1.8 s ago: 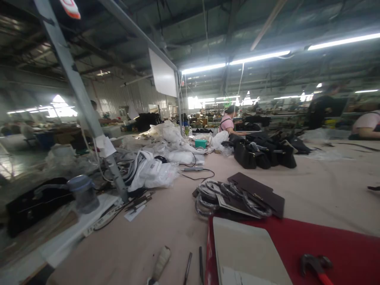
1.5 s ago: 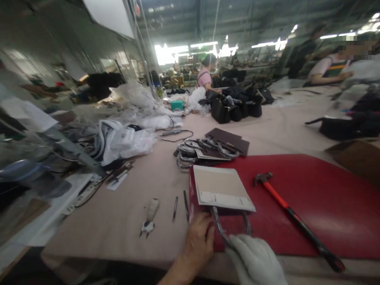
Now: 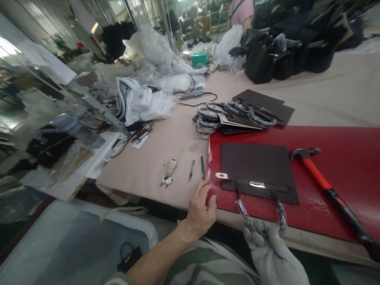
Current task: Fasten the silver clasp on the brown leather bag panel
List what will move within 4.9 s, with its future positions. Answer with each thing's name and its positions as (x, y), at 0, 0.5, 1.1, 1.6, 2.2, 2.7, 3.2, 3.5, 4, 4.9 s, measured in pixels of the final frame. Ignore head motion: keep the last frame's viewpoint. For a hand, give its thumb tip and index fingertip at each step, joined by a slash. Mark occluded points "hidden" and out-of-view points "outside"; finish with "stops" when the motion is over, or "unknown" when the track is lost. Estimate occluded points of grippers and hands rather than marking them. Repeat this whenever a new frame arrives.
brown leather bag panel with handle and clasp: (257, 172) (252, 172) (251, 173) (250, 176) (252, 192) (257, 194) (267, 197) (259, 195) (256, 194) (262, 194)
white tape-wrapped punch tool: (170, 171) (170, 163) (171, 162) (199, 166) (213, 179) (218, 185) (221, 186) (220, 189) (220, 188) (210, 190)
left hand: (211, 195)/(213, 186) (172, 165)/(170, 165) (176, 166)/(171, 166) (204, 169)/(199, 166) (221, 184)/(218, 180) (227, 190)/(220, 186) (226, 190)/(221, 186) (225, 196)/(219, 190) (227, 196)/(223, 190) (216, 193)/(213, 189)
right hand: (268, 229)/(262, 229) (239, 218)/(231, 214) (265, 232)/(259, 232) (286, 243)/(259, 231) (231, 224)/(223, 228) (234, 215)/(228, 220) (240, 223)/(237, 207) (240, 223)/(236, 206) (237, 220)/(233, 206) (230, 221)/(226, 209)

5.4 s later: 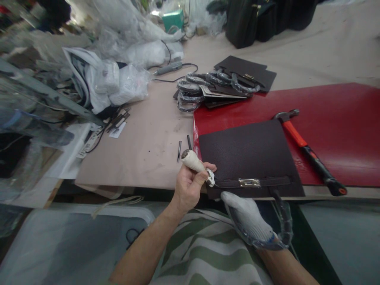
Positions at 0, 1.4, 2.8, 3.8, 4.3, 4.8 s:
brown leather bag panel with handle and clasp: (249, 160) (244, 158) (235, 135) (235, 135) (235, 135) (248, 142)
white tape-wrapped punch tool: (197, 165) (202, 160) (214, 156) stops
red and black claw hammer: (306, 147) (306, 147) (305, 140) (272, 163) (318, 155) (318, 155)
left hand: (207, 169)/(208, 165) (213, 167)/(213, 161) (219, 162)/(219, 158) (219, 162)/(222, 157) unknown
right hand: (220, 189)/(217, 178) (220, 182)/(218, 186) (308, 145)/(309, 149) (288, 187)/(289, 178) unknown

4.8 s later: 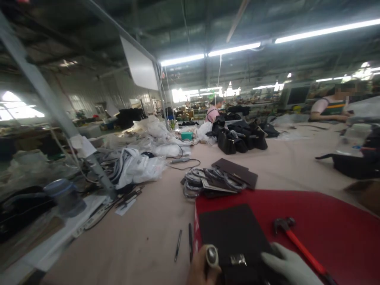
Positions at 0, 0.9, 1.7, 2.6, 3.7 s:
brown leather bag panel with handle and clasp: (235, 241) (223, 251) (220, 256) (214, 252) (215, 260)
white tape-wrapped punch tool: (211, 256) (219, 238) (215, 242) stops
left hand: (217, 268)/(215, 250) (233, 250)/(232, 246) (226, 254)/(227, 253) (223, 249)/(226, 251) (225, 251)/(227, 255)
right hand: (261, 249)/(258, 253) (247, 283)/(239, 271) outside/(236, 277) (235, 279)/(230, 273) outside

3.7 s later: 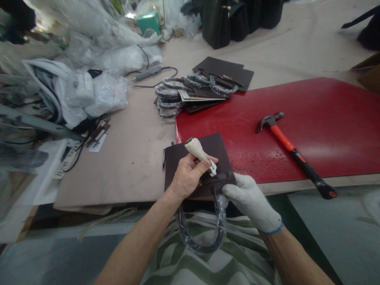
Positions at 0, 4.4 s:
brown leather bag panel with handle and clasp: (201, 168) (190, 155)
white tape-wrapped punch tool: (200, 154) (135, 137)
left hand: (212, 159)/(214, 160) (141, 139)/(146, 141)
right hand: (222, 187)/(220, 189) (212, 169)/(210, 156)

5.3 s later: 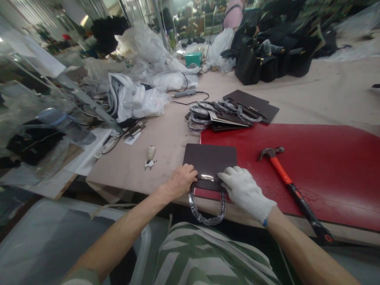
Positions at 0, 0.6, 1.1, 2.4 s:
brown leather bag panel with handle and clasp: (210, 165) (209, 166) (211, 167) (220, 168)
left hand: (196, 179)/(196, 179) (182, 181)/(190, 184) (186, 183)/(195, 180) (185, 165)/(183, 165)
right hand: (225, 181)/(221, 180) (224, 181)/(220, 182) (234, 191)/(223, 185) (229, 188)/(227, 175)

